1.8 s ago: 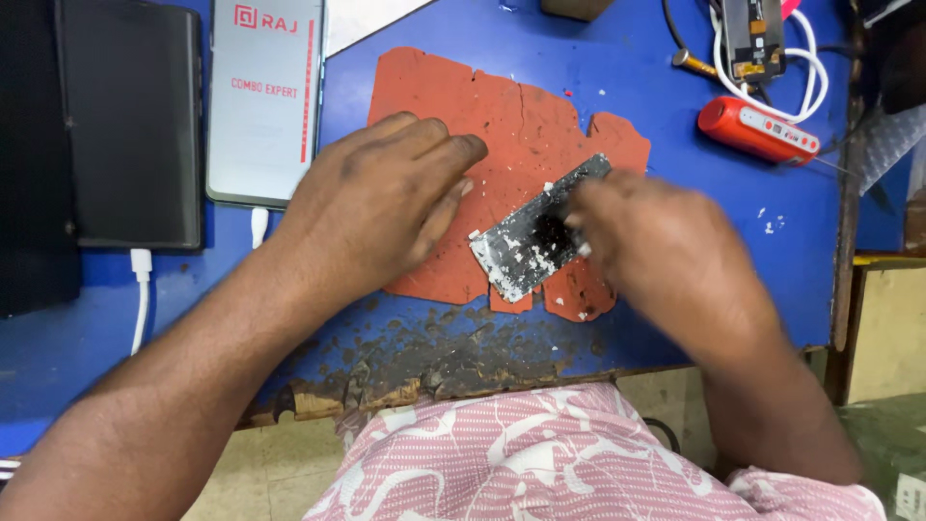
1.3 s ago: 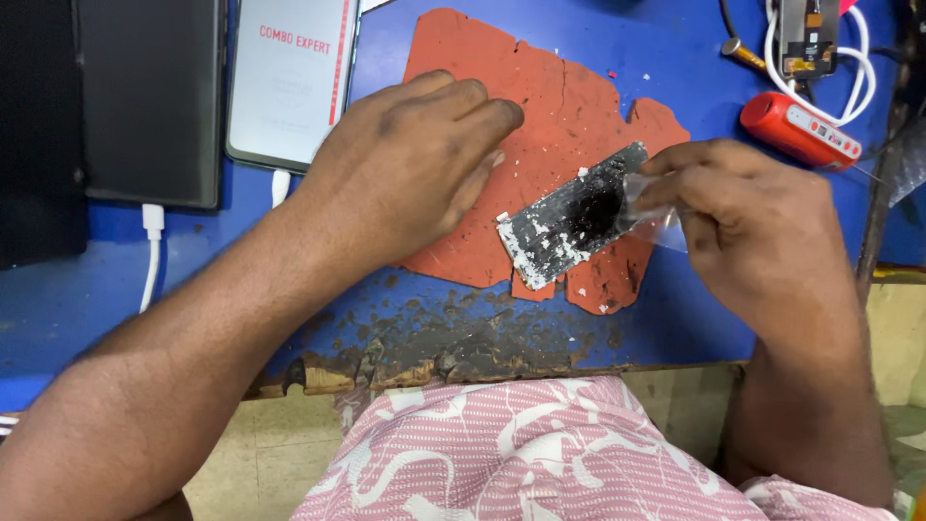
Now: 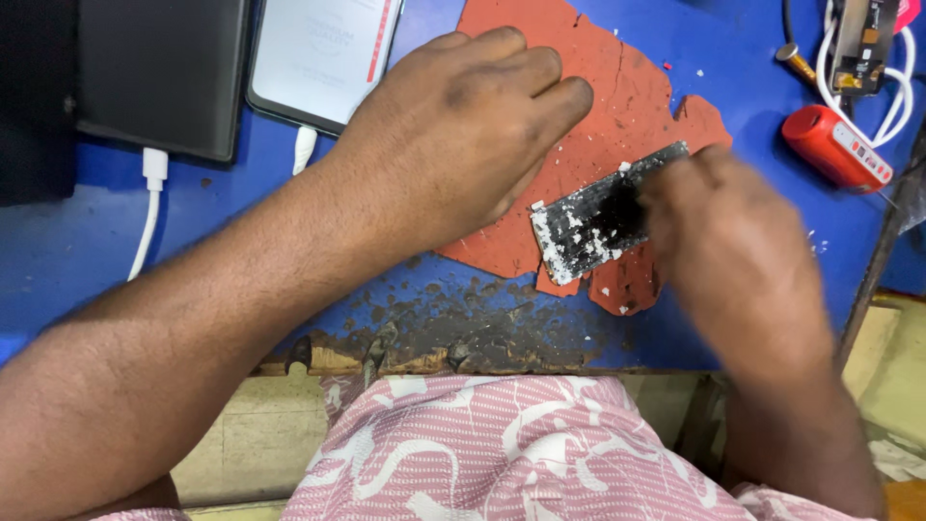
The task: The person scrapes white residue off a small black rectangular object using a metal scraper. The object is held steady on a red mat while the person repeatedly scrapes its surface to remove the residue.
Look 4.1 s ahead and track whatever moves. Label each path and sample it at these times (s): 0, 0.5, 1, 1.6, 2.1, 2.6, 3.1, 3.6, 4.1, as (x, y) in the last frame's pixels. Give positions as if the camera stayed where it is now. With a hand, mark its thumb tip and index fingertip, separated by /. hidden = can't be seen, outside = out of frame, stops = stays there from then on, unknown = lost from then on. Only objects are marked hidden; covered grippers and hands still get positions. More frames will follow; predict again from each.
right hand: (653, 203)/(655, 191) (662, 202)/(660, 193) (660, 206)/(655, 197) (668, 188)/(663, 179) (662, 176)/(672, 173) (659, 175)/(667, 169) (659, 188)/(657, 179) (657, 191)/(654, 179) (650, 179)/(649, 173)

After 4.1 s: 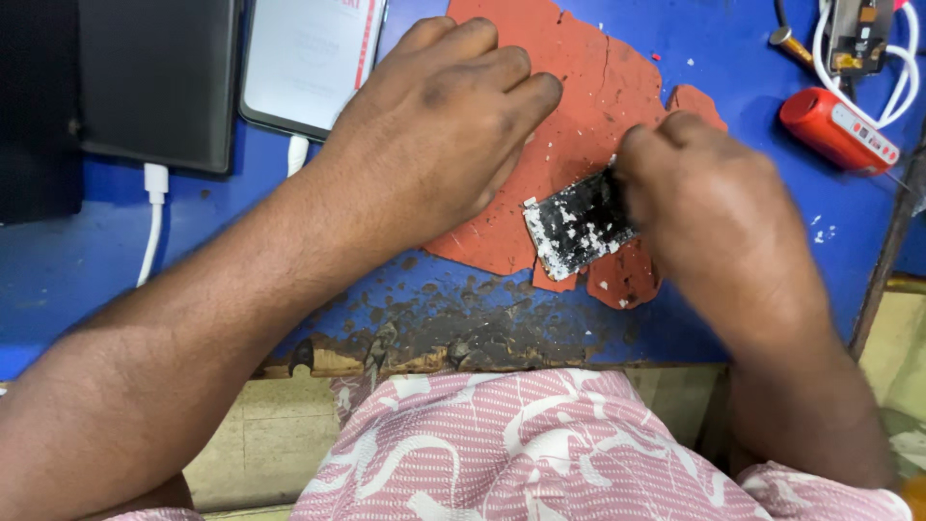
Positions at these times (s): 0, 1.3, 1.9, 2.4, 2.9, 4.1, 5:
right hand: (641, 175)/(639, 169) (659, 198)/(654, 184) (649, 221)/(648, 205) (669, 231)/(656, 212) (677, 225)/(669, 211) (680, 243)/(675, 231) (661, 184)/(666, 173)

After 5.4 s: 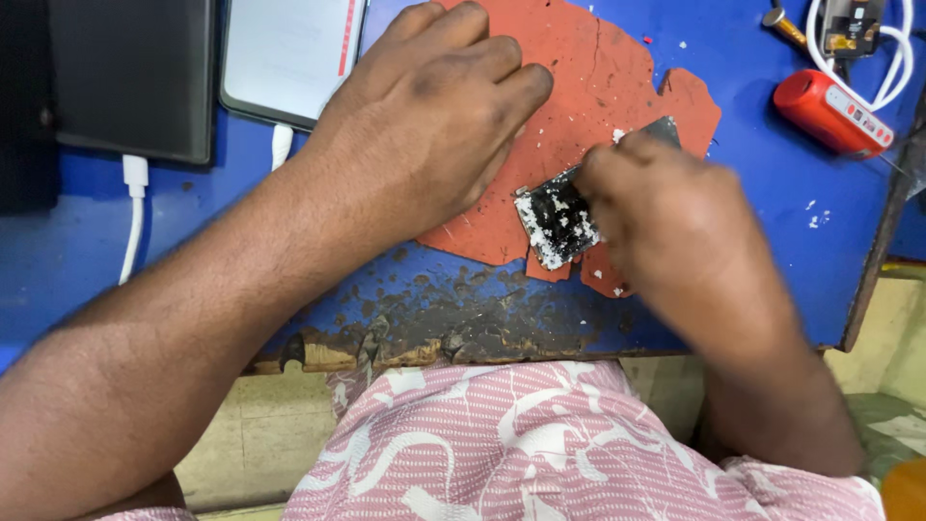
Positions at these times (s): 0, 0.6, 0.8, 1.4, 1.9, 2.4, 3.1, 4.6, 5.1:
left hand: (511, 127)/(502, 113) (507, 125)/(519, 102) (508, 125)/(517, 106) (505, 131)/(504, 116) stops
right hand: (607, 187)/(599, 175) (621, 205)/(606, 179) (607, 207)/(610, 204) (609, 208)/(592, 180) (602, 203)/(599, 185) (600, 190)/(599, 181) (618, 184)/(607, 175) (639, 232)/(638, 221) (642, 228)/(646, 223)

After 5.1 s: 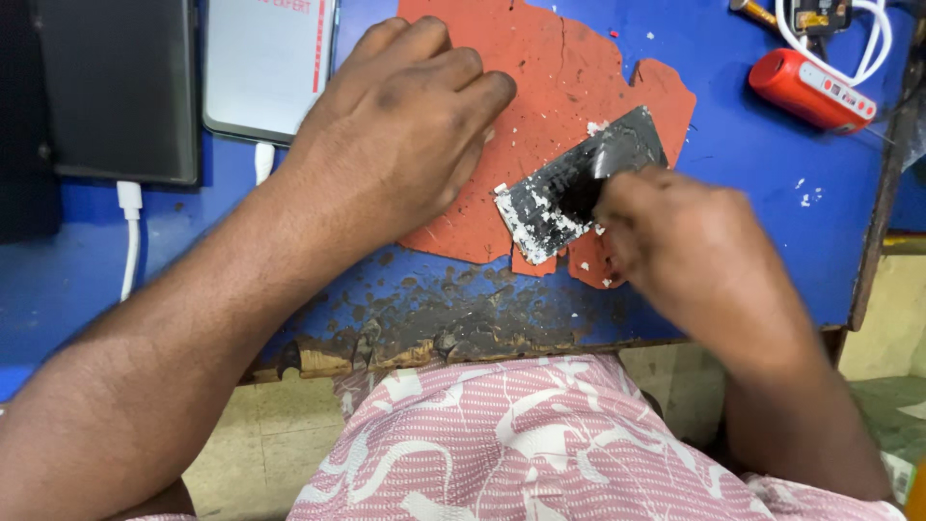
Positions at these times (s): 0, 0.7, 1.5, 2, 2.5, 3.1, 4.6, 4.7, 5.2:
thin shiny scraper: hidden hidden (675, 197) (635, 175) (633, 166) (618, 194) (617, 157) (553, 214) (554, 207)
right hand: (623, 215)/(627, 209) (638, 207)/(633, 194) (675, 189)/(665, 158) (656, 209)/(625, 176) (638, 180)/(630, 163) (589, 196)/(608, 174) (596, 153)/(610, 164) (570, 200)/(574, 195) (570, 198)/(572, 191)

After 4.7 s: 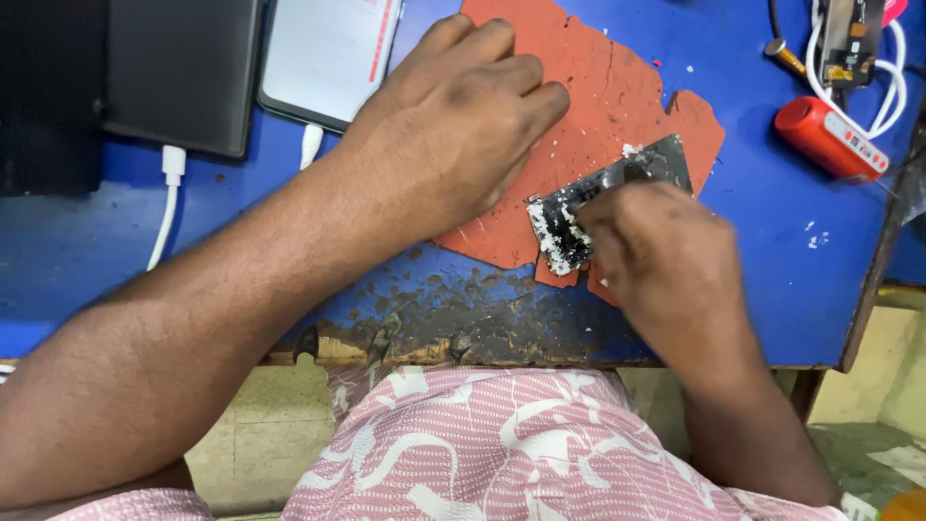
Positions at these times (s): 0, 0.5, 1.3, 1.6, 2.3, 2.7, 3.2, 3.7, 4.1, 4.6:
thin shiny scraper: (583, 226) (586, 219) hidden hidden (575, 221) (595, 221) (620, 220) (623, 233) (645, 231) (708, 225)
right hand: (601, 213)/(607, 209) (601, 212)/(606, 205) (611, 205)/(616, 196) (617, 187)/(616, 179) (596, 212)/(603, 205) (629, 181)/(636, 176) (635, 219)/(629, 212) (642, 236)/(646, 236) (655, 242)/(655, 245) (686, 221)/(695, 205)

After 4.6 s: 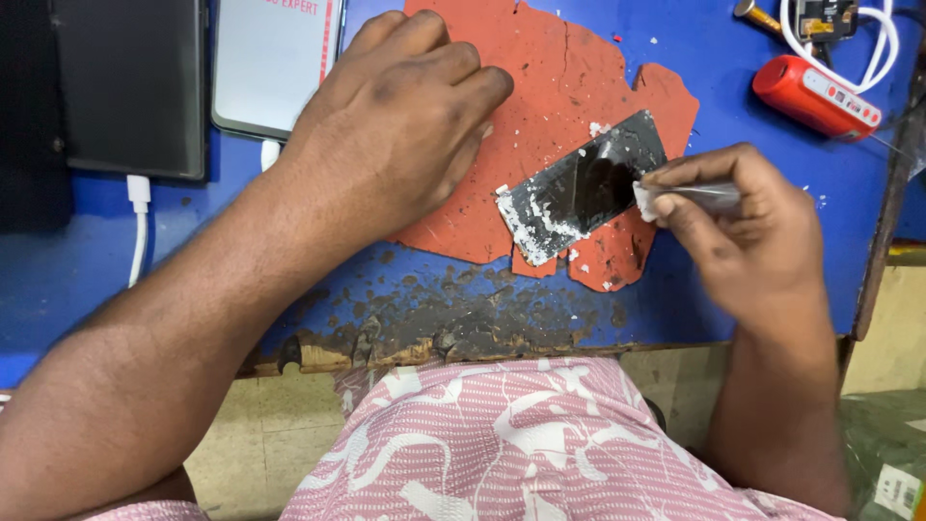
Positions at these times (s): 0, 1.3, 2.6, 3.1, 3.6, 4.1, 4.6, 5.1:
thin shiny scraper: (683, 200) (630, 194) (655, 173) (647, 140) (645, 145) (650, 141) (765, 172) (781, 192)
left hand: (483, 128)/(476, 111) (481, 128)/(487, 103) (485, 128)/(482, 111) (483, 123)/(482, 109) (484, 130)/(480, 117) (486, 132)/(482, 116) (496, 131)/(511, 99) (605, 225)/(597, 171)
right hand: (661, 198)/(668, 181) (650, 196)/(641, 178) (661, 172)/(658, 161) (675, 132)/(654, 122) (659, 154)/(654, 143) (662, 137)/(655, 132) (739, 164)/(750, 149) (758, 181)/(773, 178)

